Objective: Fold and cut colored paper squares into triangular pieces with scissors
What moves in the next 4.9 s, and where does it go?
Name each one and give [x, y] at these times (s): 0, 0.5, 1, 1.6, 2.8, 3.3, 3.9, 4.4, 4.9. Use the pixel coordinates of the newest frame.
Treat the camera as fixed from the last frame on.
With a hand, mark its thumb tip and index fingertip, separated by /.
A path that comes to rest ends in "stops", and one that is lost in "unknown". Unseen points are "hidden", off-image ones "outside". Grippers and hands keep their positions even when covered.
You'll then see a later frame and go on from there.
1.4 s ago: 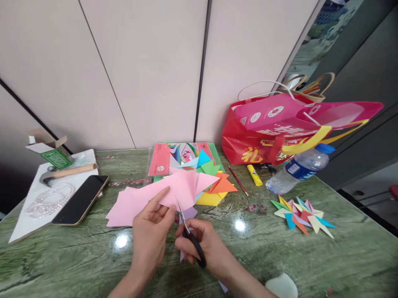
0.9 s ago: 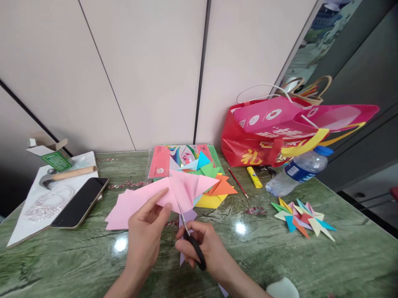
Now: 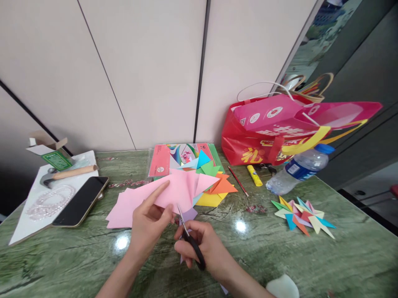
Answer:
creased pink paper sheet: [180, 192] [183, 195] [183, 194] [183, 195] [186, 196] [186, 197] [189, 198] stops
left hand: [174, 205]/[166, 182] [178, 208]/[171, 185] [178, 209]/[170, 185] [177, 209]/[169, 184] [183, 216]/[174, 187] [183, 215]/[175, 188] [186, 218]/[180, 191] stops
right hand: [173, 247]/[177, 242] [174, 253]/[177, 237] [172, 251]/[177, 238] [173, 248]/[178, 241] [175, 246]/[176, 235] [176, 244]/[177, 237] [175, 249]/[178, 235] [174, 246]/[179, 238] [174, 249]/[180, 239]

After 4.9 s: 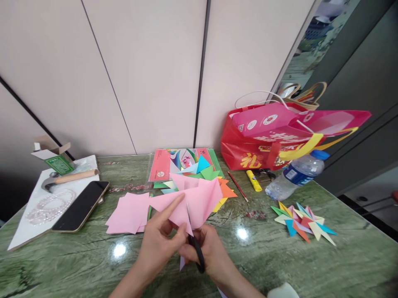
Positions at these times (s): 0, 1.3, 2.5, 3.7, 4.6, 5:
creased pink paper sheet: [190, 204] [189, 204] [175, 202] [193, 213] [193, 212] [193, 209]
left hand: [185, 225]/[181, 197] [185, 223]/[180, 196] [165, 208]/[168, 192] [185, 221]/[188, 202] [186, 224]/[189, 202] [185, 220]/[187, 201]
right hand: [174, 253]/[180, 243] [174, 248]/[182, 248] [185, 269]/[169, 236] [180, 276]/[182, 244] [179, 273]/[183, 242] [180, 266]/[185, 242]

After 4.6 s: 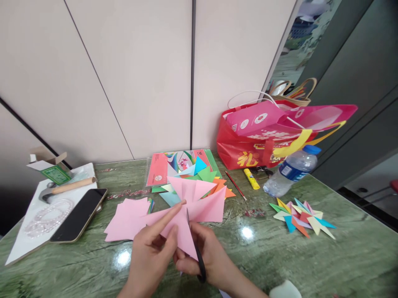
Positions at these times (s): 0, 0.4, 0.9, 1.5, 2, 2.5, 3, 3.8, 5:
black-handled scissors: [197, 248] [196, 247] [196, 248] [197, 249] [198, 249] [199, 248] [203, 218] [223, 209] [207, 221]
creased pink paper sheet: [188, 215] [188, 212] [188, 209] [188, 208] [189, 207] [192, 201] [191, 201] [204, 198] [184, 213]
pink paper triangle: hidden hidden hidden hidden hidden hidden [171, 224] [178, 237] [189, 252]
left hand: [181, 228]/[184, 206] [180, 224]/[183, 204] [179, 222]/[180, 203] [179, 224]/[181, 204] [181, 224]/[182, 204] [182, 224]/[183, 204] [174, 216]/[174, 194] [178, 217]/[175, 205] [175, 207]/[180, 218]
right hand: [175, 278]/[179, 246] [175, 271]/[181, 246] [171, 263]/[181, 242] [173, 256]/[181, 242] [176, 255]/[183, 244] [175, 250]/[184, 240] [188, 216]/[194, 217] [211, 201]/[219, 200] [188, 224]/[201, 214]

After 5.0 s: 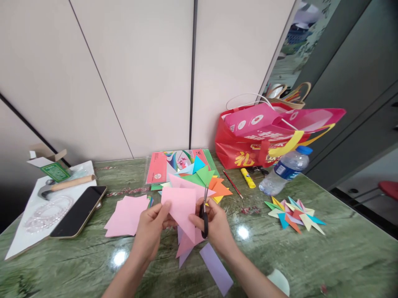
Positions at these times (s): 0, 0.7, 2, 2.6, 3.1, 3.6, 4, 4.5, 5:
black-handled scissors: [205, 215] [212, 207] [188, 232] [188, 232] [188, 231] [189, 231] [193, 225] [187, 234] [187, 235]
creased pink paper sheet: [183, 208] [195, 196] [176, 197] [178, 197] [178, 197] [177, 197] [180, 192] [170, 203] [169, 204]
left hand: [175, 202]/[179, 213] [198, 234]/[198, 215] [176, 208]/[178, 218] [178, 210]/[178, 223] [178, 210]/[179, 223] [178, 210]/[180, 221] [164, 210]/[168, 198] [167, 207]/[172, 205] [170, 211]/[173, 211]
right hand: [187, 218]/[199, 210] [200, 203]/[205, 202] [177, 248]/[179, 234] [176, 247]/[177, 232] [178, 250]/[179, 232] [175, 249]/[181, 235] [180, 232]/[184, 227] [173, 253]/[179, 238] [174, 258]/[177, 236]

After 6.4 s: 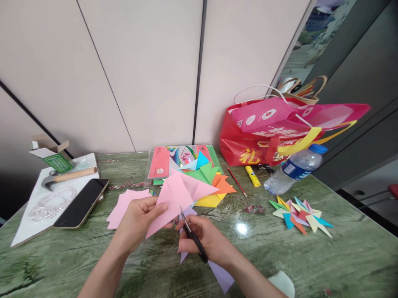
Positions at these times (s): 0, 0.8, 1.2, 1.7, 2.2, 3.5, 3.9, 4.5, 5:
creased pink paper sheet: [172, 200] [173, 201] [172, 200] [172, 201] [172, 201] [175, 205] [175, 205] [175, 206] [176, 213]
left hand: [173, 208]/[175, 207] [173, 209]/[176, 207] [172, 209]/[174, 206] [173, 209]/[175, 206] [174, 208]/[176, 208] [177, 210]/[180, 212] [177, 210]/[180, 212] [168, 201]/[171, 199] [174, 209]/[172, 218]
right hand: [177, 256]/[179, 233] [176, 255]/[179, 235] [175, 249]/[181, 236] [176, 247]/[182, 237] [176, 252]/[180, 234] [177, 245]/[182, 236] [176, 245]/[183, 237] [176, 243]/[183, 240] [176, 255]/[181, 237]

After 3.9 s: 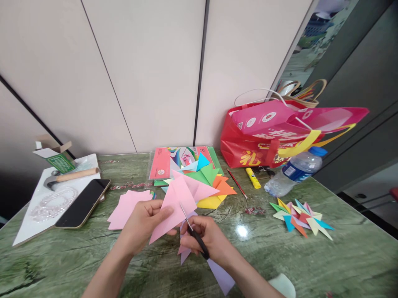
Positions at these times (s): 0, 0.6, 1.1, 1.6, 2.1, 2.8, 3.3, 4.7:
black-handled scissors: [191, 229] [191, 230] [192, 235] [193, 236] [193, 236] [192, 234] [193, 236] [197, 241]
creased pink paper sheet: [176, 205] [176, 206] [177, 214] [177, 214] [177, 215] [177, 215] [178, 216] [178, 222]
left hand: [178, 210]/[181, 212] [169, 201]/[172, 200] [175, 210]/[173, 218] [175, 211]/[173, 219] [175, 208]/[174, 219] [175, 210]/[176, 217] [174, 208]/[172, 208] [175, 213]/[178, 211]
right hand: [177, 245]/[184, 238] [177, 243]/[184, 241] [177, 255]/[182, 237] [177, 252]/[182, 239] [177, 247]/[184, 242] [175, 248]/[184, 242] [176, 249]/[180, 238] [178, 254]/[176, 236]

